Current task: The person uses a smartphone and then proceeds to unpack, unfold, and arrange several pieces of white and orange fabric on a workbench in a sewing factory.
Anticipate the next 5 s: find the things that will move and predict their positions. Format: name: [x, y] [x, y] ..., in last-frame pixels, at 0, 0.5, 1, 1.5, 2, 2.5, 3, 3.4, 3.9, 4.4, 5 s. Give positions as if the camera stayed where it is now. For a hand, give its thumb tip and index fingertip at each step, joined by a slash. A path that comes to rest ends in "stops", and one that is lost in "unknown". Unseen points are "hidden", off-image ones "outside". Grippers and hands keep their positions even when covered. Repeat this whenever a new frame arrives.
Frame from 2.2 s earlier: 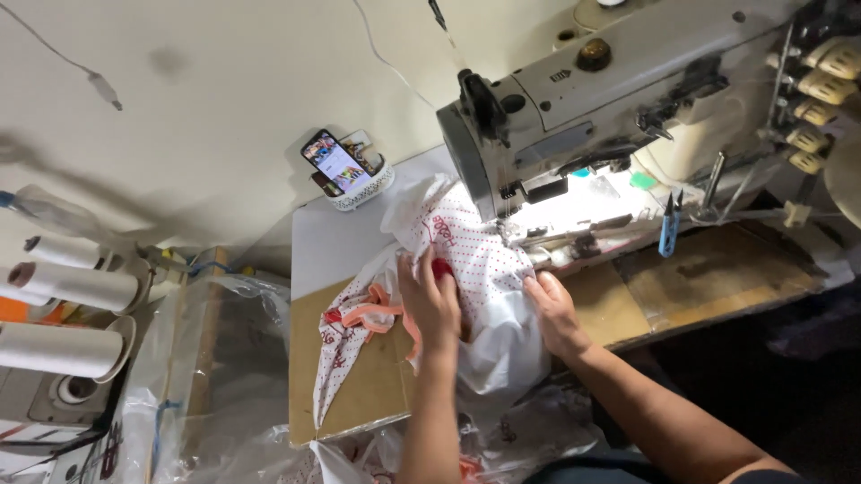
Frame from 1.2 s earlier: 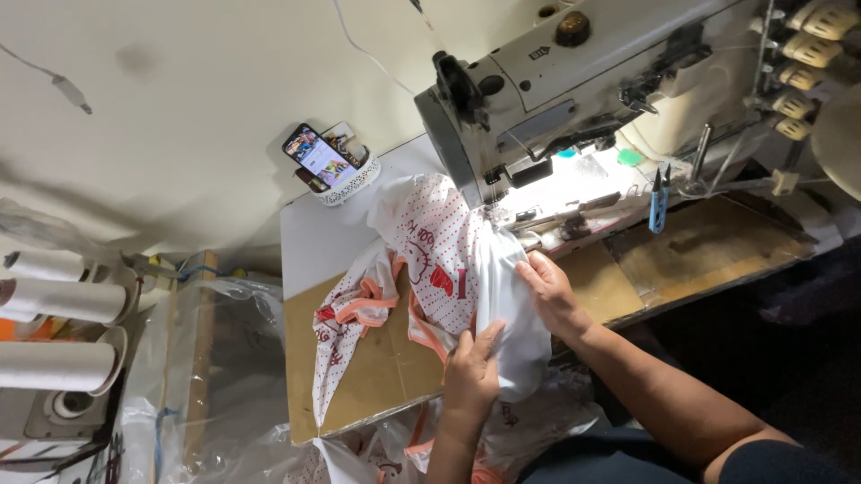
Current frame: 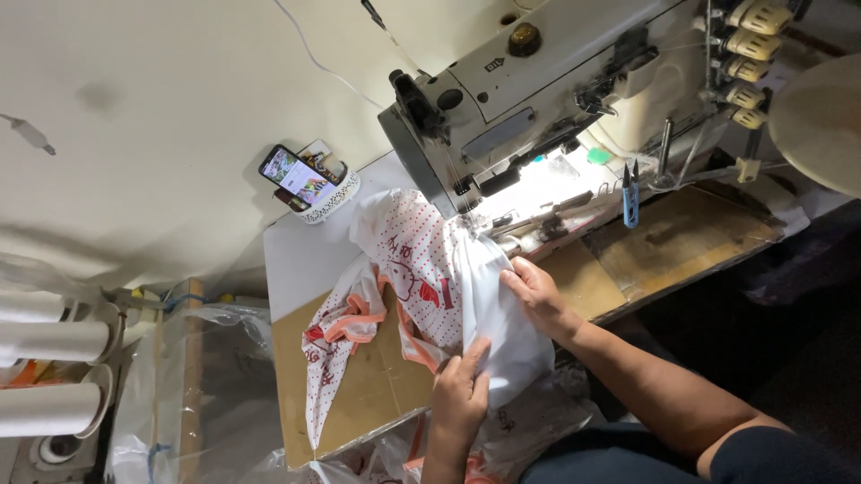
white dotted garment with orange trim: [451, 289] [441, 283] [420, 264] [414, 258] [370, 275] stops
white Hello Kitty garment with orange trim: hidden [508, 431] [508, 431] [508, 431] [508, 431] [498, 432] [489, 442] [464, 351] [492, 326] [491, 315] [495, 323]
left hand: [483, 373]/[488, 339] [451, 344]/[463, 308] [498, 281]/[492, 255] [415, 279]/[416, 260] [383, 373]/[376, 355] [464, 454]/[464, 457] [439, 428]/[446, 423] [386, 301]/[381, 299] [473, 250]/[470, 230] [466, 251]/[475, 244] [480, 252]/[483, 246]
right hand: [502, 271]/[517, 285] [501, 271]/[517, 283] [499, 261]/[508, 282] [504, 283]/[502, 295] [529, 398]/[530, 399] [522, 427]/[510, 418] [524, 411]/[525, 409] [485, 279]/[475, 266] [486, 261]/[483, 250] [506, 263]/[503, 254] [504, 270]/[510, 286]

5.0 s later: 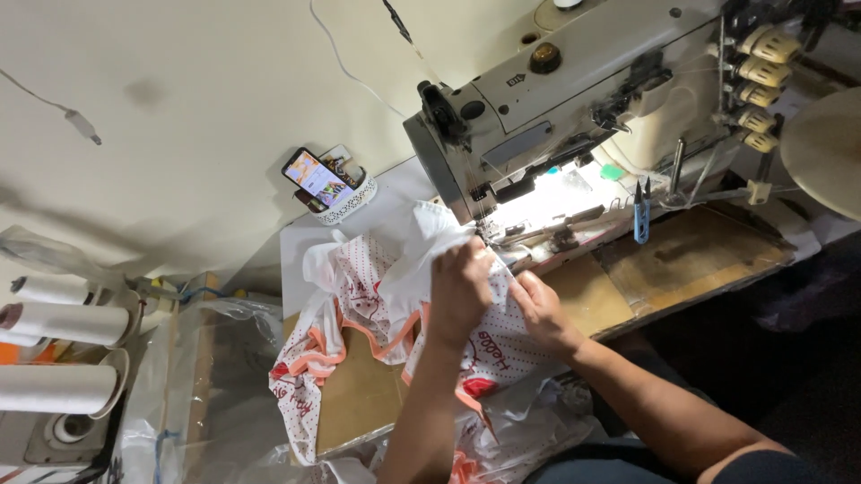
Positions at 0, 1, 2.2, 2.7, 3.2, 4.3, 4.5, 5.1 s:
left hand: [487, 263]/[489, 258] [510, 266]/[487, 241] [462, 290]/[448, 271] [452, 312]/[439, 288] [474, 311]/[469, 286] [484, 240]/[495, 255] [480, 243]/[487, 259] [579, 335]/[599, 307]
right hand: [509, 283]/[514, 299] [521, 268]/[518, 284] [482, 210]/[483, 209] [506, 234]/[502, 240] [515, 267]/[516, 278] [543, 305]/[540, 302] [543, 294]/[539, 292] [578, 320]/[568, 323]

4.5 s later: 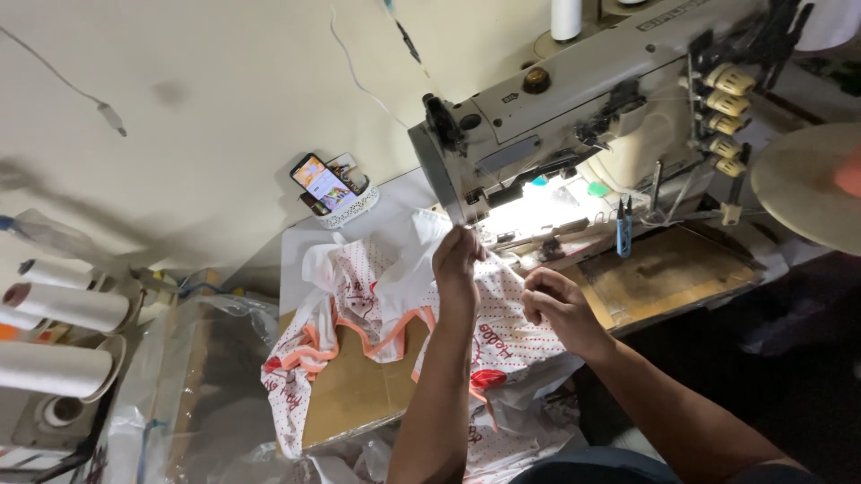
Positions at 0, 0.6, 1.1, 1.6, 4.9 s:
left hand: [471, 241]/[475, 256] [556, 328]/[575, 303] [545, 296]/[540, 298] [528, 299]/[527, 304] [488, 294]/[491, 308]
right hand: [527, 293]/[523, 291] [559, 320]/[550, 323] [604, 239]/[632, 206] [622, 213]/[625, 192] unknown

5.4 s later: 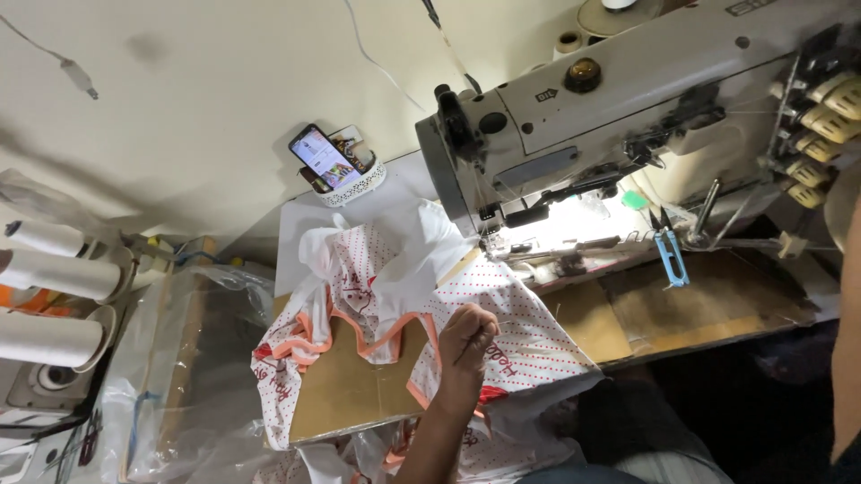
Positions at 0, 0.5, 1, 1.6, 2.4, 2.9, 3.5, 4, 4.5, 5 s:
metal tweezers: hidden hidden hidden [735, 325] [517, 344] [525, 340] [509, 341] [511, 336] [513, 298] [498, 263]
left hand: [491, 323]/[493, 340] [494, 322]/[490, 331] [499, 326]/[491, 344] [487, 319]/[491, 329] [490, 318]/[496, 318] [491, 323]/[500, 323] [486, 318]/[493, 317] [484, 319]/[489, 317] [446, 335]/[442, 312] [374, 349]/[371, 330]

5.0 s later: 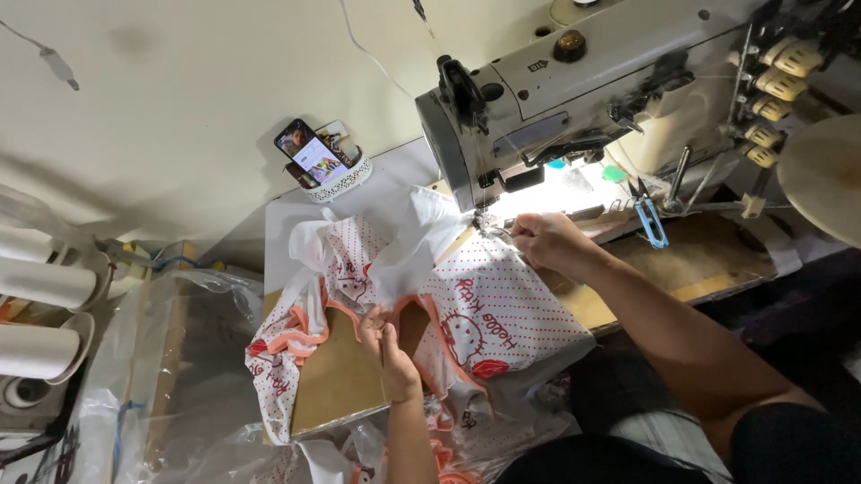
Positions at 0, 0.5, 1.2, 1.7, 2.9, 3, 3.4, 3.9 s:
metal tweezers: [503, 231] [500, 230] [498, 228] [499, 228] [513, 203] [510, 205] [502, 207] [513, 205]
right hand: [516, 246]/[517, 253] [513, 239]/[513, 248] [512, 239]/[511, 248] [516, 236]/[510, 245] [540, 208]/[537, 206] [536, 208]/[534, 209] [515, 209]/[511, 206] [525, 203]/[531, 207]

